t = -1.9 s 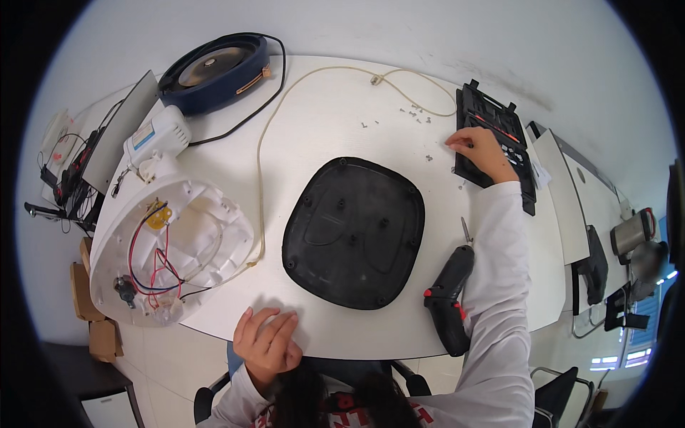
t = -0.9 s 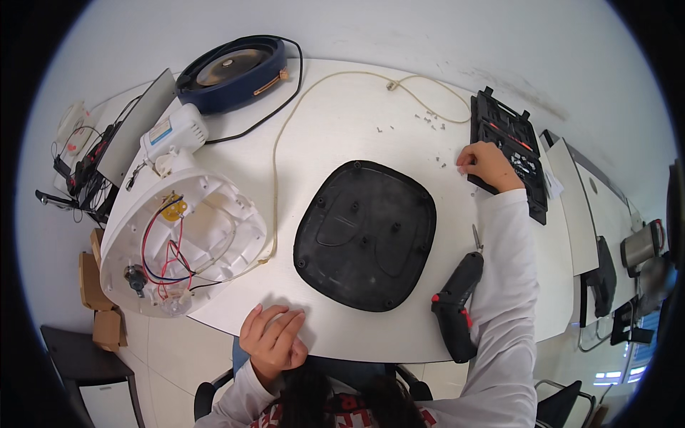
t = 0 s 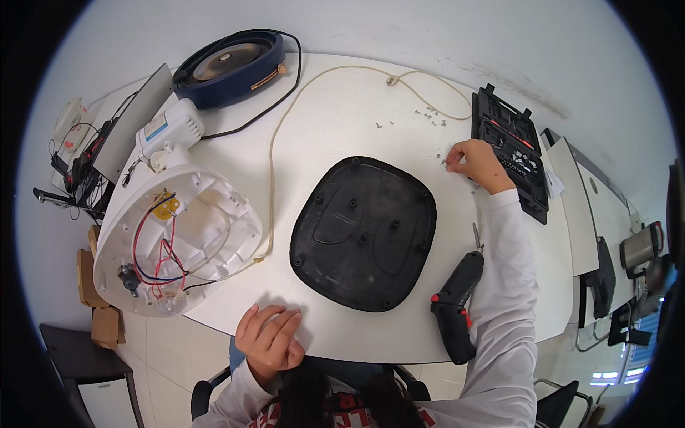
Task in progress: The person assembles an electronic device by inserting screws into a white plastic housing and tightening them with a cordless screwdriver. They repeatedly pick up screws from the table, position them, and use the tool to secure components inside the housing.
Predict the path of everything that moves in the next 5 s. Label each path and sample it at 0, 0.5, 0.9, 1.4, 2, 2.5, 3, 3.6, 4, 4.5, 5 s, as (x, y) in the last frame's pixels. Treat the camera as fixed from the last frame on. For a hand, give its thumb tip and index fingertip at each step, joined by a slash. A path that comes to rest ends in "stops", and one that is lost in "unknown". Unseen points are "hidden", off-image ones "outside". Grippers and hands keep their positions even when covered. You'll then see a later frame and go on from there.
small silver screw: (439, 156) (439, 156) (431, 158) (446, 159) (453, 160) stops
right hand: (453, 170)/(454, 162) (445, 164)/(444, 153) (437, 162)/(435, 153) (453, 161)/(452, 157) (461, 166)/(457, 160) (463, 168)/(461, 158) (490, 192)/(486, 178) (483, 195)/(483, 183) (480, 197)/(475, 187) (474, 201)/(474, 192) (455, 154)/(451, 141)

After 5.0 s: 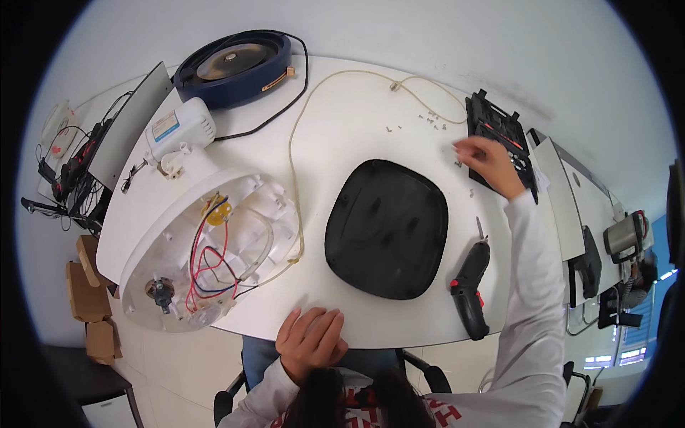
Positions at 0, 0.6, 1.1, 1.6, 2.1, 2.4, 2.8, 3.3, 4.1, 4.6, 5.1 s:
white plastic fan housing with wires: (208, 245) (208, 245) (208, 245) (208, 245) (208, 245) (208, 245) (208, 245) (209, 243) (221, 238) stops
small silver screw: (389, 129) hidden hidden hidden hidden hidden (257, 365) (254, 357) (208, 315) (205, 314) (203, 311)
left hand: (330, 335)/(337, 316) (340, 336)/(345, 318) (346, 331)/(348, 318) (349, 327)/(350, 314) (348, 323)/(350, 311) (292, 348)/(288, 347) (176, 304)/(142, 286) (174, 297)/(153, 281) (205, 313)/(184, 288) stops
right hand: (462, 157)/(459, 145) (396, 133)/(392, 128) (401, 136)/(399, 130) (399, 131)/(399, 129) (398, 94)/(399, 89) (432, 226)/(433, 208) (269, 362)/(267, 358) (266, 357)/(263, 353) (218, 316)/(216, 312) stops

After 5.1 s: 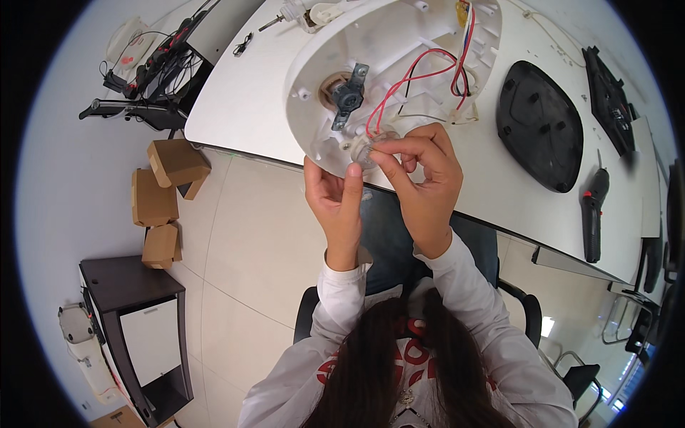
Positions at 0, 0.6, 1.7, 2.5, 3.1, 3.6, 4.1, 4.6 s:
black and red cordless screwdriver: (594, 208) (594, 208) (594, 208) (587, 238) (434, 227) stops
left hand: (354, 162)/(326, 134) (345, 167)/(326, 144) (355, 164)/(318, 136) (369, 154)/(323, 124) (368, 150)/(325, 126) stops
right hand: (376, 157)/(383, 147) (377, 152)/(386, 147) (599, 215)/(623, 191) (547, 286)/(561, 256) (419, 283)/(440, 235) (415, 280)/(439, 233) unknown

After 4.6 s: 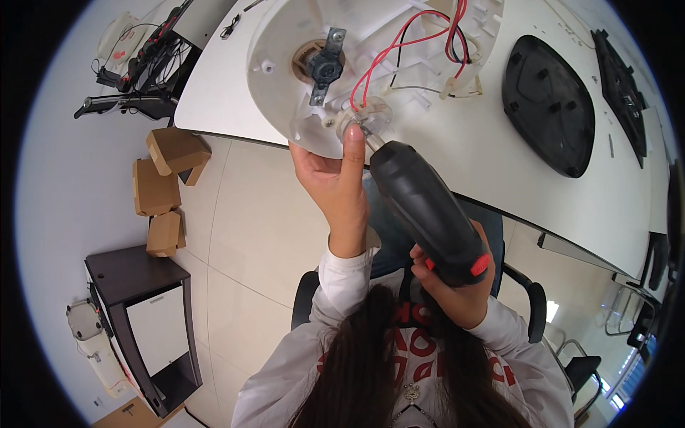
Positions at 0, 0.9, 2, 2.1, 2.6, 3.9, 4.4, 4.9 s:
black and red cordless screwdriver: (429, 212) (429, 213) (427, 211) (427, 211) (425, 212) (524, 190) (528, 186) (528, 186)
white plastic fan housing with wires: (374, 55) (371, 55) (368, 58) (368, 58) (371, 58) (363, 53) (360, 56) (358, 63)
right hand: (412, 272)/(439, 219) (410, 279)/(445, 216) (409, 281)/(449, 215) (410, 281)/(450, 215) (411, 282)/(453, 212) (517, 231)/(537, 182) (565, 207)/(588, 164) (541, 34)/(541, 29)

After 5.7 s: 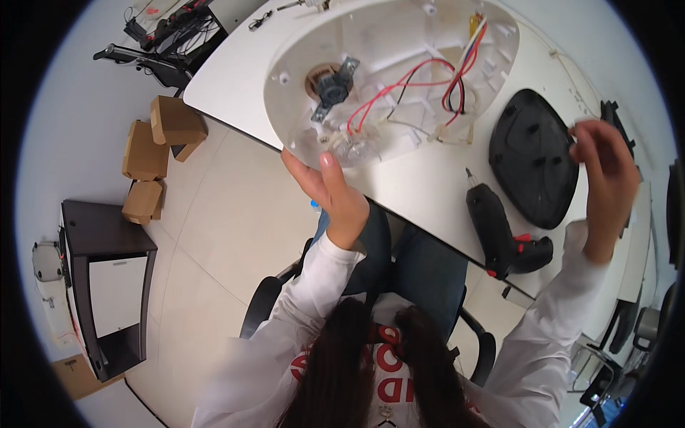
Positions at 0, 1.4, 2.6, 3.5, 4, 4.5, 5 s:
white plastic fan housing with wires: (391, 80) (375, 93) (371, 96) (384, 84) (392, 85) stops
left hand: (332, 148)/(305, 117) (359, 163)/(313, 131) (362, 164)/(315, 130) (376, 161)/(315, 130) (396, 157)/(318, 122) (400, 153)/(322, 118) (397, 150)/(321, 119)
right hand: (580, 139)/(579, 133) (399, 159)/(404, 152) (397, 157)/(407, 153) (396, 155)/(405, 155) (400, 152)/(405, 149) (412, 170)/(413, 159) (536, 294)/(545, 247)

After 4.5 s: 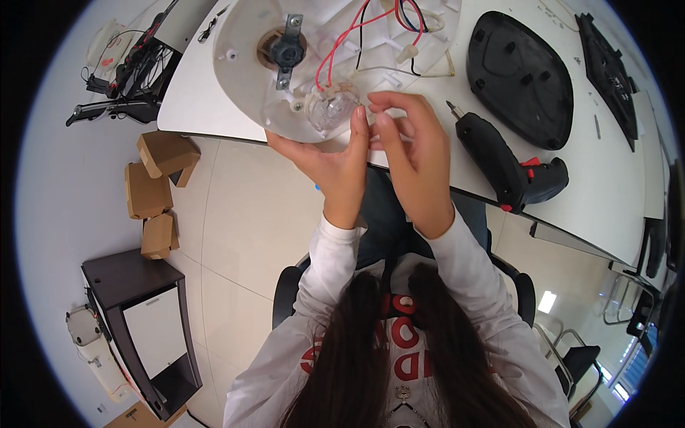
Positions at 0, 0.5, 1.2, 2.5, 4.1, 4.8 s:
black and red cordless screwdriver: (499, 164) (499, 164) (494, 178) (432, 174) hidden (426, 178)
white plastic fan housing with wires: (337, 43) (337, 46) (338, 44) (326, 52) stops
left hand: (365, 110)/(277, 103) (361, 109)/(274, 104) (360, 111)/(277, 105) (357, 109)/(278, 106) (332, 131)/(275, 114) (326, 133)/(277, 112)
right hand: (380, 122)/(378, 111) (557, 221)/(552, 167) (513, 201)/(525, 175) (428, 216)/(437, 187) unknown

